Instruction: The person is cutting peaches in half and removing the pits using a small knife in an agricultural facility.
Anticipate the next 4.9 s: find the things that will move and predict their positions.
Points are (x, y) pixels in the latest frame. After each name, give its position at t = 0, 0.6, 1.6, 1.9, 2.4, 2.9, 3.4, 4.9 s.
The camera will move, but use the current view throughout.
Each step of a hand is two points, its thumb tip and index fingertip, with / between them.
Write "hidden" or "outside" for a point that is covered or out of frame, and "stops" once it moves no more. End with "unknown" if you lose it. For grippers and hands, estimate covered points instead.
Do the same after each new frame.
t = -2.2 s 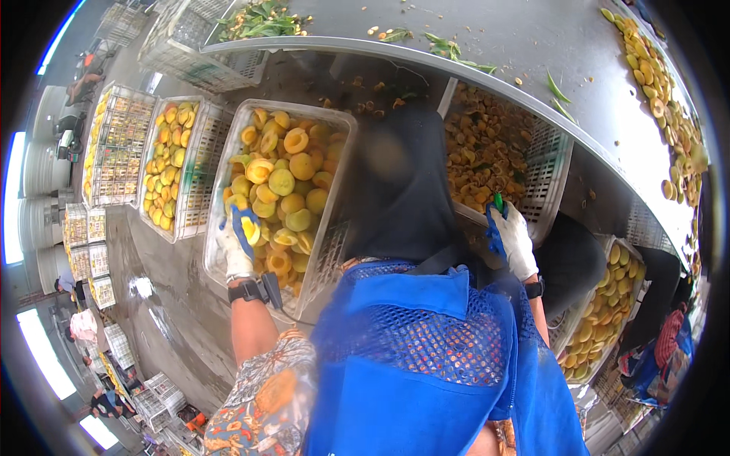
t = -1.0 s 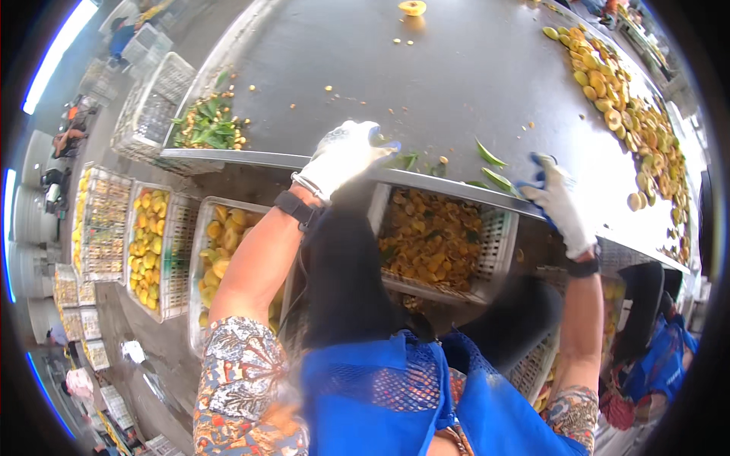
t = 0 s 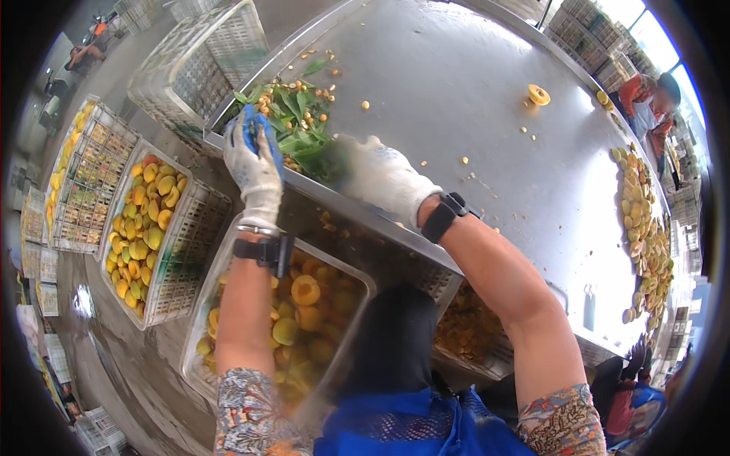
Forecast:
bunch of green leaves: (322, 157) (289, 115) (360, 136) (356, 147) (293, 123) (420, 112) (486, 328) hidden
left hand: (262, 125)/(247, 109) (264, 128)/(252, 108) (273, 128)/(258, 107) (274, 128)/(261, 108) (267, 127)/(257, 108) (264, 122)/(254, 106) (386, 141)/(379, 115) (282, 173)/(275, 151)
right hand: (347, 185)/(347, 138) (294, 147)/(287, 94) (367, 149)/(370, 122) (376, 167)/(365, 139) (310, 122)/(306, 118) (420, 138)/(410, 129) (483, 353)/(492, 336) (381, 138)/(365, 118)

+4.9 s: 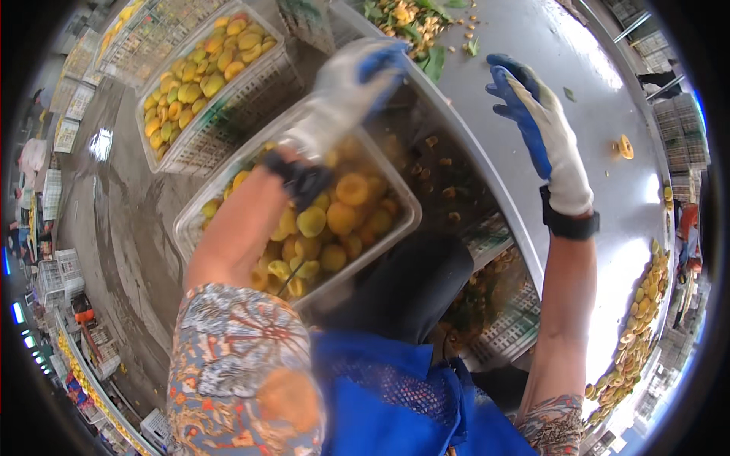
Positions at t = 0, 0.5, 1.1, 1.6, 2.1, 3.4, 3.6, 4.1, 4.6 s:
white crate of pitted peach halves: (302, 217) (302, 217) (289, 226) (286, 224) (270, 234) (272, 233) (264, 242) (259, 234) (264, 229)
left hand: (401, 67)/(401, 46) (217, 262)/(186, 257) (214, 274)/(216, 284) (206, 267)/(210, 274) (196, 278)/(199, 286) (199, 268)/(203, 272) (192, 278)/(197, 282) (192, 263)/(198, 272) (189, 261)/(195, 269)
right hand: (507, 89)/(498, 66) (377, 189)/(388, 166) (379, 150)/(382, 151) (382, 163)/(390, 167) (353, 167)/(364, 172) (371, 170)/(381, 181) (354, 182)/(367, 196) (355, 161)/(367, 175) (368, 160)/(380, 159)

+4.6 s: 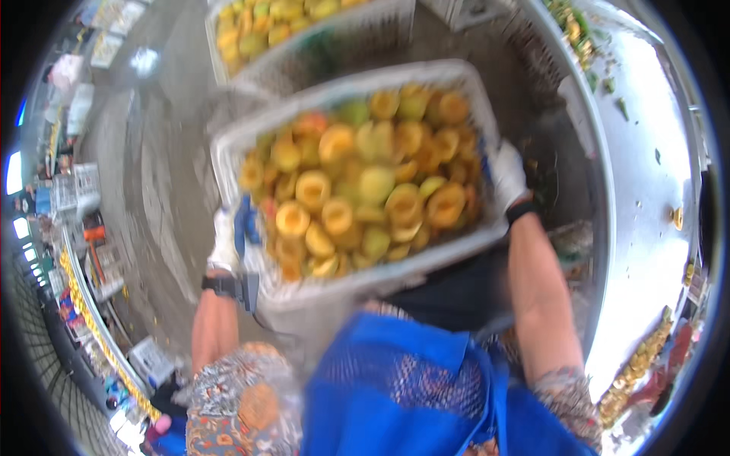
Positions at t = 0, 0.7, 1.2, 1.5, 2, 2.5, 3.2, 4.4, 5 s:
white crate of pitted peach halves: (359, 182) (358, 184) (363, 181) (364, 179) (377, 181) (376, 172) (447, 157) stops
left hand: (246, 197)/(250, 208) (254, 198)/(258, 207) (253, 192)/(257, 200) (252, 188)/(254, 198) (247, 190)/(252, 196) (245, 193)/(248, 205) (334, 137)/(328, 135) (612, 321)/(625, 314) (584, 303)/(595, 307)
right hand: (481, 143)/(487, 145) (482, 150)/(493, 156) (483, 148)/(494, 152) (475, 146)/(478, 150) (476, 154)/(482, 164) (466, 143)/(471, 158) (523, 134)/(528, 136) (590, 386)/(594, 390) (588, 415)/(588, 412)

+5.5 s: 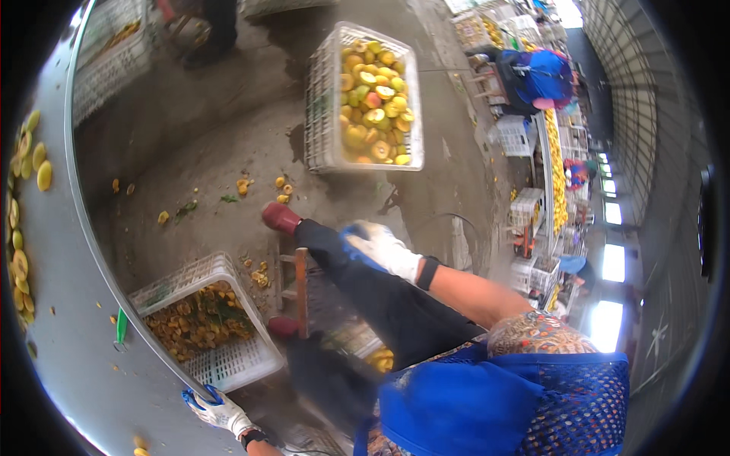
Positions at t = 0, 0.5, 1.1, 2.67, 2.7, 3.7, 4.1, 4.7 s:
white crate for unpitted peach halves: (371, 103) (371, 103) (373, 94) (340, 77) (337, 77) (331, 76) (330, 79) (352, 89)
left hand: (205, 389)/(190, 390) (233, 365)/(207, 375) (360, 171)/(360, 176) (266, 136)/(269, 148) (265, 137)/(268, 148) (269, 151)/(271, 157) (274, 130)/(277, 140) (324, 151)/(326, 157)
right hand: (345, 239)/(349, 234) (416, 182)/(421, 187) (408, 157)/(408, 162) (400, 57)/(410, 56) (398, 57)/(408, 56) (381, 54)/(383, 58) (379, 51)/(379, 57) (386, 46)/(384, 51)

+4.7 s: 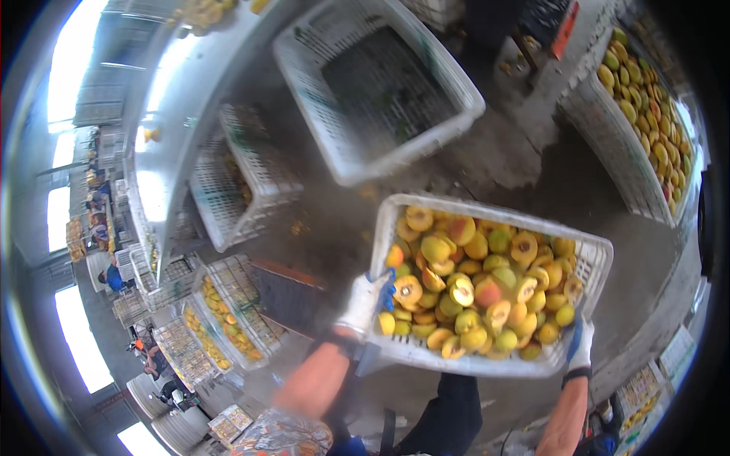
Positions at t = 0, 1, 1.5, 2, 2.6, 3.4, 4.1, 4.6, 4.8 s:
white crate for unpitted peach halves: (485, 287) (140, 270) (133, 192) (160, 148) (137, 162) (125, 159) (118, 154) (92, 178) (93, 171)
left hand: (392, 272)/(391, 275) (120, 283)/(133, 292) (134, 257)/(143, 263) (144, 259)/(156, 261) (132, 221)/(135, 222) (130, 229)/(130, 219) (125, 225)/(131, 228) (93, 241)/(99, 241) (92, 234)/(98, 234)
right hand: (580, 308)/(575, 307) (456, 228)/(484, 296) (138, 86)/(155, 85) (129, 98)/(145, 93) (108, 195)/(110, 194) (124, 161)/(131, 159) (118, 146)/(128, 145) (78, 155)/(87, 157) (81, 152)/(90, 153)

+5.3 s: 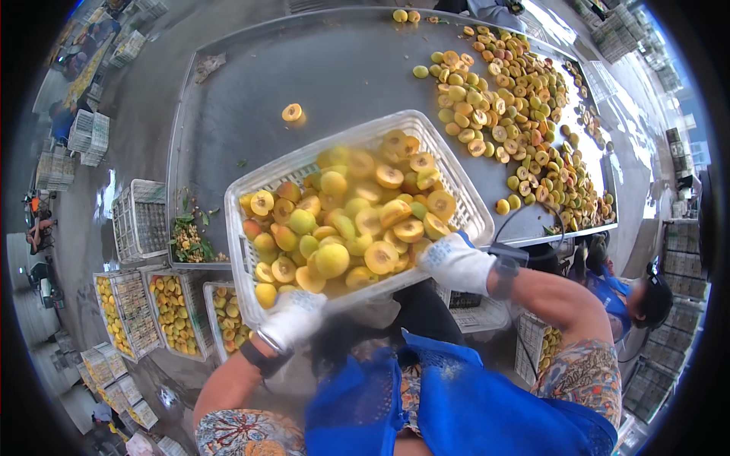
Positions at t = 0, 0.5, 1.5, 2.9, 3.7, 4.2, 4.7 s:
white crate for unpitted peach halves: (354, 217) (329, 228) (323, 196) (309, 140) (316, 155) (317, 176) (322, 169)
left hand: (316, 310)/(315, 311) (267, 273)/(265, 263) (234, 131)/(239, 127) (180, 175)/(182, 172) (220, 198)/(222, 202) (214, 226)/(216, 223) (226, 216)/(225, 225)
right hand: (435, 268)/(431, 268) (422, 254)/(415, 245) (363, 132)/(375, 118) (467, 104)/(458, 124) (440, 155)/(442, 160) (453, 183)/(448, 191) (482, 184)/(481, 181)

